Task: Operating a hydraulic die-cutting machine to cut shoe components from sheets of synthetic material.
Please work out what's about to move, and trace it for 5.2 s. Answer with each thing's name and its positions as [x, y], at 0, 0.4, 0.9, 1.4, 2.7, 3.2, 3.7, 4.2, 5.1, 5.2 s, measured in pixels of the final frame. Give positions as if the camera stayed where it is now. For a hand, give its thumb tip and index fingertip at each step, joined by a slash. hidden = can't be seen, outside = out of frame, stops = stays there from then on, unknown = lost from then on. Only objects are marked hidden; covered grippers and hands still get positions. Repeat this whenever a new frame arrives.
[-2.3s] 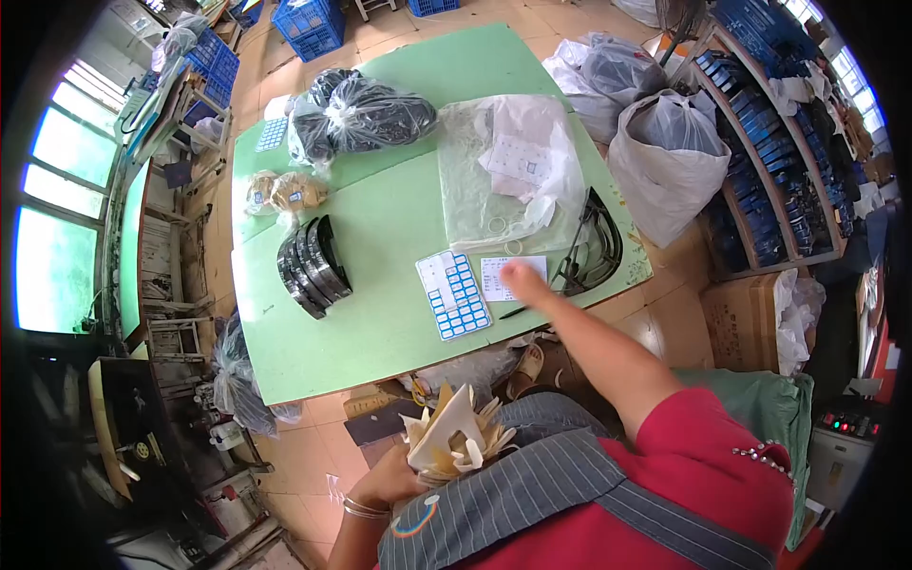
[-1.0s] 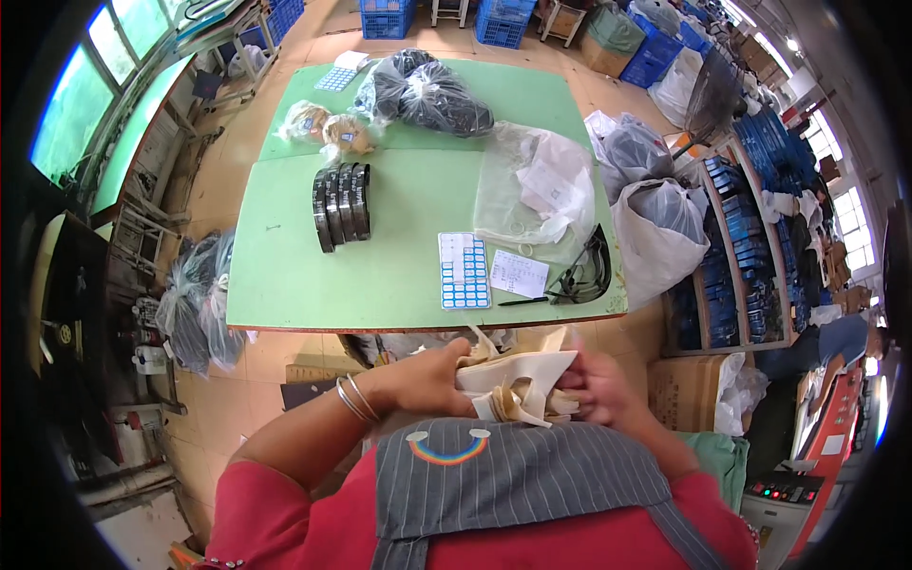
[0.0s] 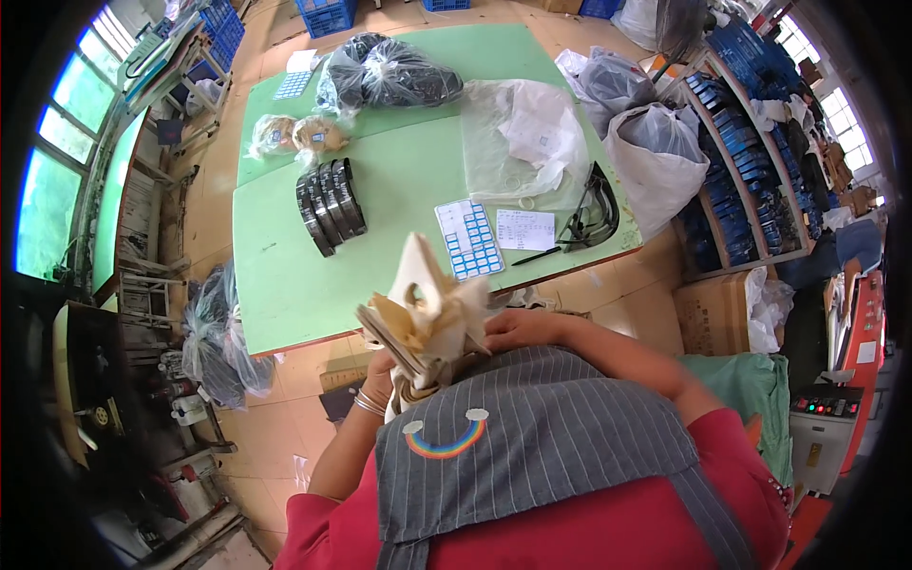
bundle of cream cut pieces: [425, 325] [374, 335] [309, 313] [296, 276] hidden hidden hidden hidden hidden hidden
layered white synthetic sheets: hidden hidden hidden hidden outside [636, 559] outside outside outside outside
left hand: [397, 349]/[411, 328] [346, 323]/[364, 310] [277, 296]/[289, 285] [335, 247]/[319, 239] [661, 569]/outside [703, 521]/[714, 502] [673, 564]/[683, 566] [624, 569]/outside outside outside
right hand: [483, 349]/[472, 348] [437, 385]/[414, 370] [505, 337]/[502, 317] [613, 416]/[618, 406] outside outside outside outside outside outside

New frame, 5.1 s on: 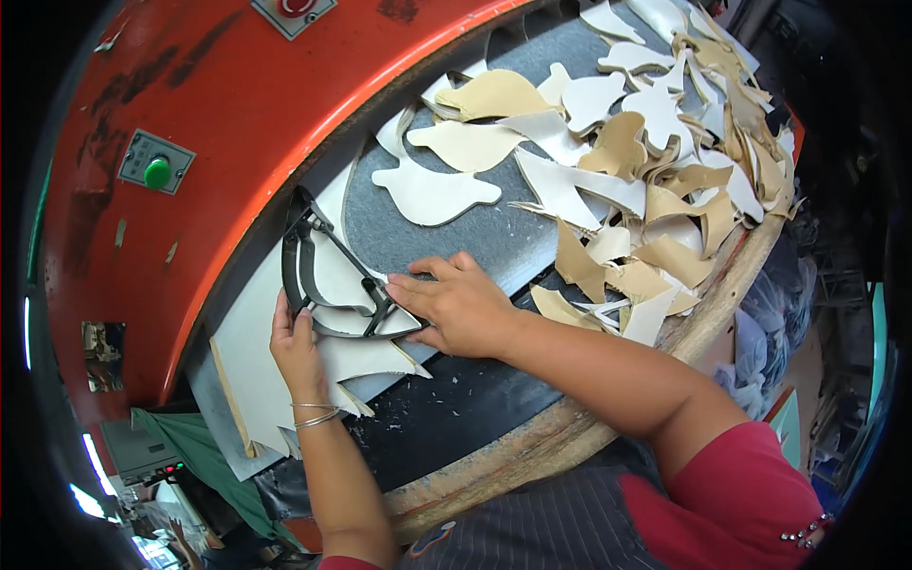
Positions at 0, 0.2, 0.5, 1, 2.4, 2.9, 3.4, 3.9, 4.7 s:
black curved steel cutting die: [339, 278] [336, 276] [338, 275] [337, 278] hidden hidden [457, 468] [407, 378] [550, 279]
layered white synthetic sheets: [285, 349] [285, 349] [285, 349] [285, 349] [285, 349] [285, 349] [285, 349] [285, 349] [350, 432]
left hand: [305, 311]/[289, 286] [303, 310]/[288, 285] [304, 308]/[289, 282] [307, 304]/[292, 282] [443, 482]/[440, 479] [446, 464]/[441, 462] [460, 524]/[452, 515] [349, 368]/[323, 348] [370, 362]/[342, 342]
right hand: [415, 339]/[395, 287] [415, 340]/[395, 289] [415, 340]/[395, 291] [421, 338]/[396, 288] [623, 324]/[648, 279] [507, 450]/[503, 434] [550, 508]/[541, 481] [410, 423]/[422, 386] [572, 277]/[532, 264]

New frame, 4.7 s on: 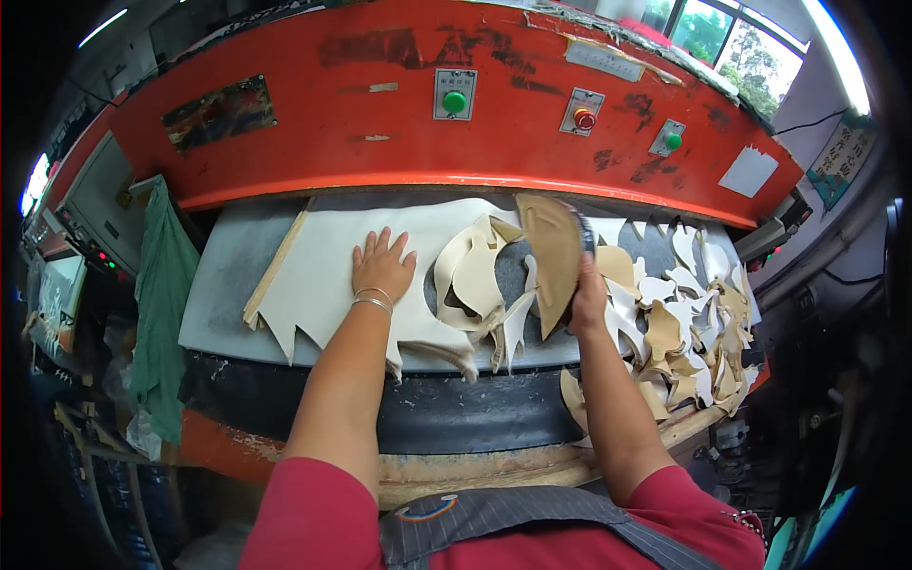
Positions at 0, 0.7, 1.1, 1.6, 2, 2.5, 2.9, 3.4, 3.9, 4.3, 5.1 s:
black curved steel cutting die: [567, 264] [524, 261] [486, 276] [490, 286] [522, 280] [626, 427] [611, 394] stops
thin curved cream cut piece: [453, 292] [453, 292] [453, 292] [453, 292] [453, 292] [453, 292] [463, 289] [201, 419] [441, 415] [423, 439] hidden
stack of curved white cut pieces: [547, 259] [511, 263] [473, 285] [474, 296] [499, 331] [538, 383] [573, 429] stops
bird-shaped white offcut: [477, 278] [477, 278] [477, 278] [477, 278] [477, 278] [477, 278] [497, 268] [473, 280] [459, 198] stops
left hand: [412, 257]/[401, 236] [464, 239]/[469, 216] [462, 234]/[464, 217] [455, 236]/[462, 217] [461, 230]/[454, 219] [466, 232]/[455, 236] [455, 229]/[445, 237] [133, 469]/[169, 472] [375, 375]/[387, 381] [319, 355]/[323, 354] [613, 344]/[594, 322]
right hand: [584, 258]/[561, 252] [517, 309]/[536, 289] [488, 337]/[510, 304] [454, 235]/[481, 232] [530, 232]/[538, 217] [617, 404]/[616, 405] [484, 282]/[494, 245] [461, 261]/[475, 227] [477, 393]/[431, 310] [550, 449]/[522, 430] [758, 210]/[759, 208]

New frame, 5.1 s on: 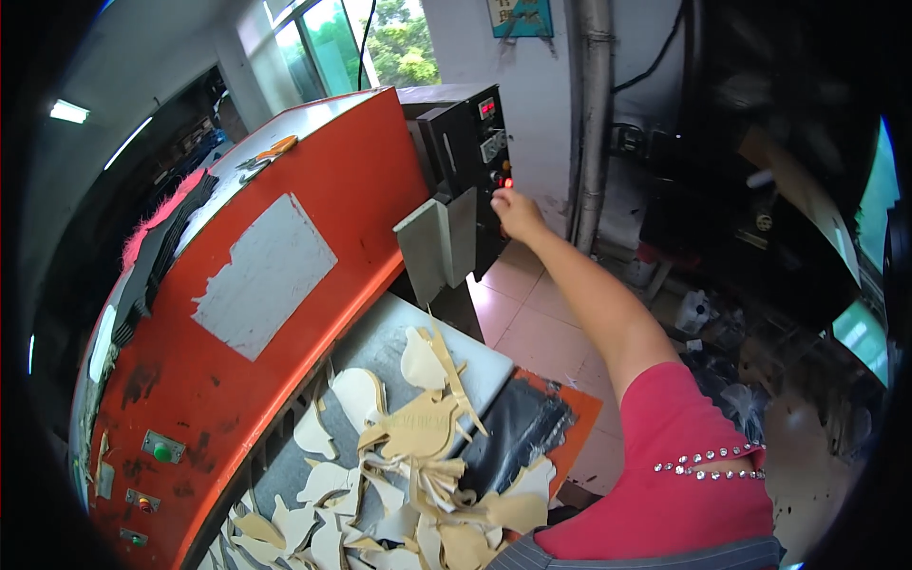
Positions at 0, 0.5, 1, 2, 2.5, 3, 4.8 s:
right hand: [492, 200]/[494, 191] [492, 156]/[493, 144] [492, 156]/[493, 146] [426, 187]/[433, 170] outside outside unknown

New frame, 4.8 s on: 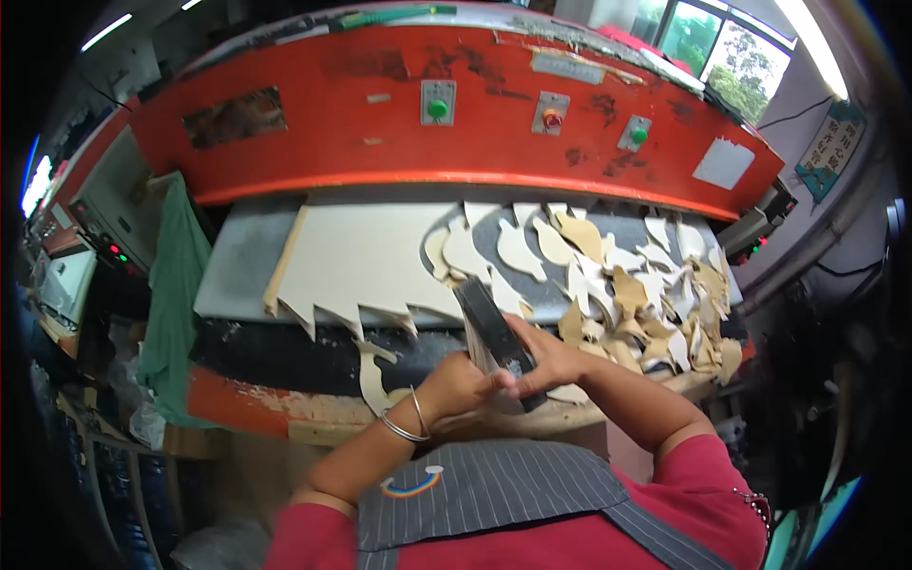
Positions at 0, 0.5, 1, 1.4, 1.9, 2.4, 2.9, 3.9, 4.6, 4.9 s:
black curved steel cutting die: [497, 339] [513, 364] [523, 327] [523, 359] [500, 319] [557, 311] [514, 273] [390, 240] [395, 246] [398, 244]
layered white synthetic sheets: [359, 261] [359, 261] [359, 261] [359, 261] [359, 261] [359, 261] [359, 261] [332, 264] stops
stack of curved white cut pieces: [479, 349] [482, 338] [485, 328] [490, 364] [431, 360] [404, 434] [307, 398] [384, 391] stops
left hand: [511, 380]/[506, 362] [504, 404]/[504, 387] [515, 358]/[511, 354] [521, 393]/[525, 376] [446, 349]/[471, 356] [379, 400]/[396, 433] [212, 345]/[244, 334] [301, 250]/[285, 246] [356, 235]/[359, 228] [355, 232]/[359, 224]
right hand: [509, 396]/[491, 314] [531, 417]/[500, 340] [535, 374]/[503, 305] [545, 398]/[498, 338] [527, 373]/[492, 327] [601, 369]/[534, 331] [518, 295]/[514, 250] [415, 319]/[438, 273] [413, 312]/[422, 280] [415, 310]/[425, 276]

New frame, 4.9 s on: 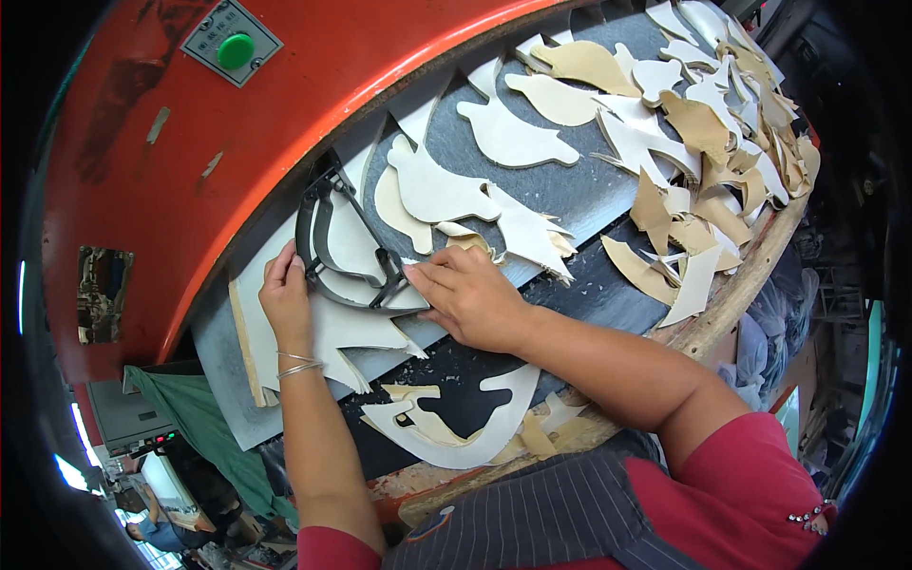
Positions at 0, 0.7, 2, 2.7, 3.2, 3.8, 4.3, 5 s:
black curved steel cutting die: [349, 245] [342, 246] [388, 275] hidden hidden [441, 438] [461, 405] [525, 422]
layered white synthetic sheets: [292, 313] [292, 313] [292, 313] [292, 313] [292, 313] [292, 313] [292, 313] [380, 401]
large grey cutting board: [470, 207] [470, 207] [515, 260] [572, 566] outside stops
stack of curved white cut pieces: [459, 449] [459, 449] [459, 449] [459, 449] [459, 449] [529, 523] [562, 544] [562, 544]
left hand: [295, 261]/[294, 245] [290, 261]/[288, 245] [324, 328]/[321, 311] [492, 371]/[476, 379] [463, 452]/[455, 448] [510, 519]/[502, 505] [398, 404]/[369, 380] [391, 401]/[363, 377]
right hand: [430, 316]/[411, 271] [427, 318]/[409, 277] [431, 310]/[423, 249] [795, 56]/[800, 36] [552, 422]/[549, 403] [610, 488]/[598, 457] [456, 452]/[473, 421] [557, 458]/[555, 413]

